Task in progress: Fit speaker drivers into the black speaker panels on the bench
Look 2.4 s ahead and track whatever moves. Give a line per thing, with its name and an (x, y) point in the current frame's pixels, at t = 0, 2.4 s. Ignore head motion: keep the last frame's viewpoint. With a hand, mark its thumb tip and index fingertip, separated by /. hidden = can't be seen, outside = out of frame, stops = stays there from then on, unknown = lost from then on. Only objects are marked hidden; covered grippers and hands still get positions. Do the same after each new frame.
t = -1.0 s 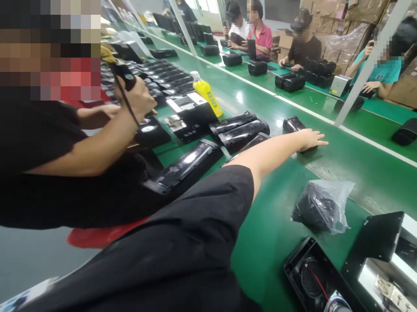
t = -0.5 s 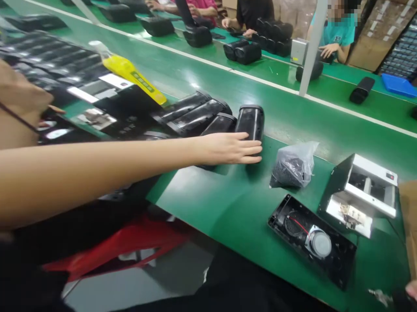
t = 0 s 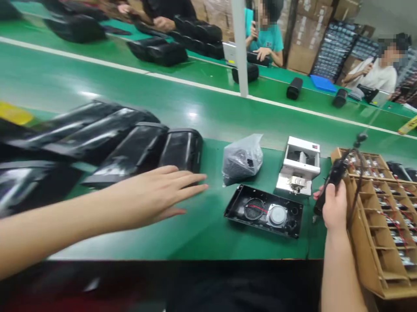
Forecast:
left hand: (191, 199)/(209, 190) (256, 225)/(256, 213)
right hand: (329, 181)/(330, 176) (275, 219)/(277, 220)

